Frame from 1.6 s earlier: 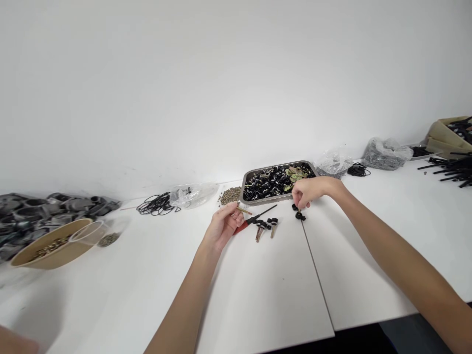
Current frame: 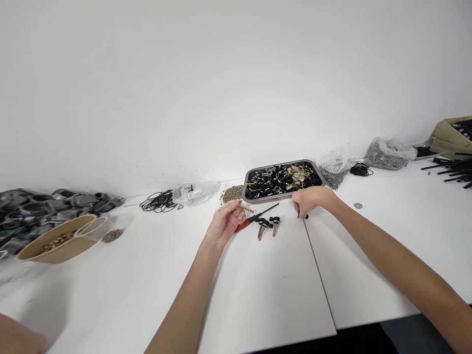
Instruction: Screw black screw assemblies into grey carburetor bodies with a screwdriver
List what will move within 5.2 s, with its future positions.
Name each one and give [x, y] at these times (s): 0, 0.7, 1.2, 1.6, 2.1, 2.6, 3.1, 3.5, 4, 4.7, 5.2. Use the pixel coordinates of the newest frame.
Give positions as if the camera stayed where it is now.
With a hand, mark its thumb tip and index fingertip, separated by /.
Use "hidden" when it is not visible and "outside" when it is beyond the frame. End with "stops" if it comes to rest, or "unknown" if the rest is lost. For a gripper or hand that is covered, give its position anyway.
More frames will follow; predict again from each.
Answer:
thin brass piece: [247, 208] [246, 209] [245, 207] [245, 209] [245, 208] [240, 203] [263, 223] hidden hidden hidden hidden
thin brass piece: hidden hidden hidden hidden [286, 177] [291, 185] [295, 186] [296, 187] [275, 198] [259, 197] hidden
black screw assembly: [298, 211] [292, 221] [287, 228] stops
black screw assembly: [306, 216] [306, 216] [306, 216] [306, 216] [306, 216] [306, 216] [306, 216] [306, 216] [306, 216] [306, 216] [298, 202]
left hand: [241, 200]/[236, 209] [241, 200]/[237, 208] [241, 199]/[236, 207] [239, 199]/[235, 206] [240, 199]/[235, 206] [241, 200]/[237, 204] [258, 218]/[254, 223] [257, 203]/[256, 189] [261, 206]/[262, 203] [260, 208]/[258, 204] [252, 200]/[251, 198]
right hand: [307, 218]/[302, 215] [298, 219]/[295, 220] [282, 188]/[285, 190] [283, 188]/[284, 184] [294, 173]/[292, 176] [296, 182]/[296, 184] [298, 182]/[298, 184] [299, 180]/[297, 182] [279, 190]/[277, 192] [262, 189]/[263, 192] [295, 204]/[296, 204]

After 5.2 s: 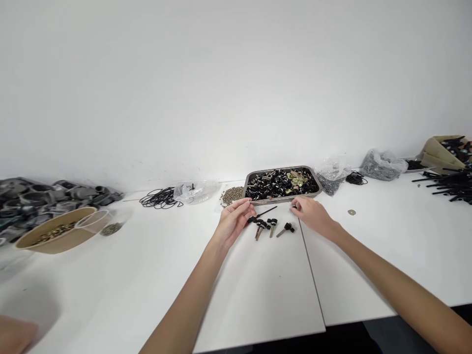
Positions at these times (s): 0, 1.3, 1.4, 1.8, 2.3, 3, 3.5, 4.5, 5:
black screw assembly: [296, 206] [279, 219] [279, 219] [280, 221] [279, 222] [278, 220] [275, 224] [276, 230] [274, 225]
left hand: [252, 201]/[251, 199] [272, 216]/[270, 213] [274, 217]/[272, 215] [270, 216]/[268, 214] [273, 218]/[271, 217] [276, 220]/[272, 218] [281, 227]/[279, 224] [284, 234]/[281, 228] [285, 228]/[277, 221]
right hand: [292, 207]/[294, 208] [286, 221]/[286, 222] [286, 221]/[286, 222] [285, 223]/[286, 224] [285, 224]/[285, 225] [283, 221]/[282, 224] [281, 228]/[278, 224] [281, 239]/[275, 211] [281, 230]/[279, 224]

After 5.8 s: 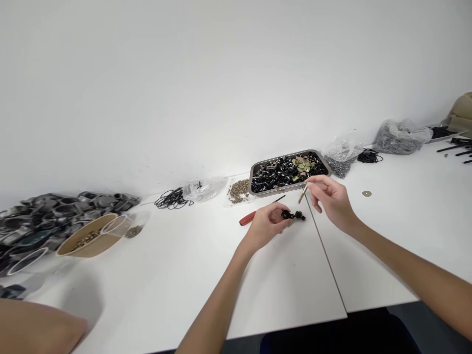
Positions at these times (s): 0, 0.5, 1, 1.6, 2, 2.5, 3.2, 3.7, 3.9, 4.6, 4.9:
black screw assembly: [286, 214] [291, 216] [279, 207] hidden hidden hidden hidden hidden hidden hidden hidden
black screw assembly: hidden hidden [269, 220] [269, 220] [269, 220] [269, 220] [269, 220] [277, 216] stops
left hand: [295, 221]/[290, 214] [296, 225]/[292, 225] [282, 208]/[276, 204] [283, 212]/[278, 218] [289, 225]/[292, 221] [287, 217]/[288, 216] [261, 208]/[265, 210] [273, 214]/[279, 209] [278, 215]/[282, 207] [286, 218]/[288, 208] [279, 215]/[285, 212]
right hand: [308, 184]/[306, 186] [290, 217]/[288, 217] [299, 209]/[299, 209] [305, 215]/[294, 218] [304, 218]/[297, 218] [304, 218]/[298, 215] [308, 206]/[302, 204] [302, 213]/[295, 210] [301, 213]/[295, 204] [294, 227]/[284, 209] [299, 221]/[289, 211]

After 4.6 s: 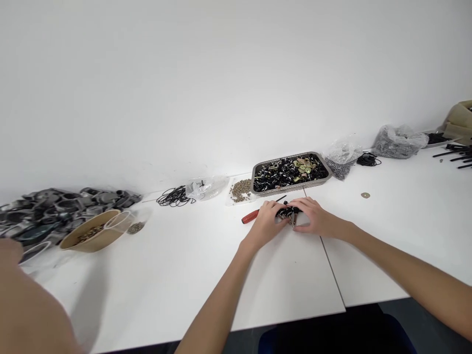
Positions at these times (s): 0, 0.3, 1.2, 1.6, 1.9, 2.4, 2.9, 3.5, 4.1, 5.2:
black screw assembly: [282, 214] [280, 215] [272, 214] [271, 215] [271, 215] [269, 218] [267, 212] [269, 211] hidden hidden
left hand: [287, 217]/[289, 208] [280, 214]/[286, 211] [275, 210]/[281, 206] [273, 209]/[277, 206] [274, 207]/[277, 204] [270, 217]/[272, 212] [271, 212]/[270, 209] [274, 212]/[272, 207] [285, 214]/[286, 198] [287, 215]/[290, 204]
right hand: [295, 226]/[285, 208] [300, 220]/[290, 210] [301, 216]/[295, 217] [302, 212]/[297, 216] [302, 213]/[293, 212] [305, 208]/[297, 199] [305, 207]/[303, 206] [304, 208]/[300, 208] [296, 217]/[290, 199] [297, 214]/[290, 202]

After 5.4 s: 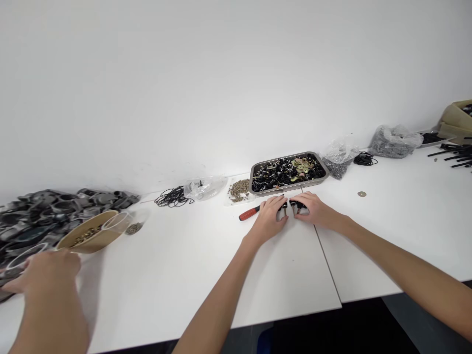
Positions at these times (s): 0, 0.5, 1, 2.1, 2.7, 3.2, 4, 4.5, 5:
left hand: [285, 215]/[289, 199] [285, 211]/[291, 209] [283, 209]/[288, 209] [283, 206]/[289, 205] [284, 206]/[288, 202] [284, 206]/[288, 202] [191, 207]/[196, 212] [196, 212]/[199, 214] [261, 197]/[265, 196]
right hand: [295, 214]/[288, 202] [296, 214]/[289, 203] [296, 214]/[290, 199] [298, 210]/[300, 204] [299, 206]/[300, 207] [302, 204]/[301, 205] [303, 203]/[301, 205] [303, 199]/[303, 200] [306, 196]/[305, 202]

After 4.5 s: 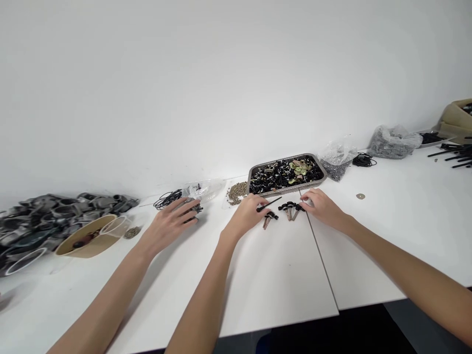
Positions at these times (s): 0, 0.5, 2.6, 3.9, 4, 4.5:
grey carburetor body: [192, 207] [192, 207] [196, 179] [244, 193] [246, 197] [259, 192]
left hand: [194, 215]/[197, 217] [258, 199]/[262, 199] [199, 169]/[198, 163] [245, 183]/[246, 183] [242, 182]/[251, 186] [263, 189]/[261, 194]

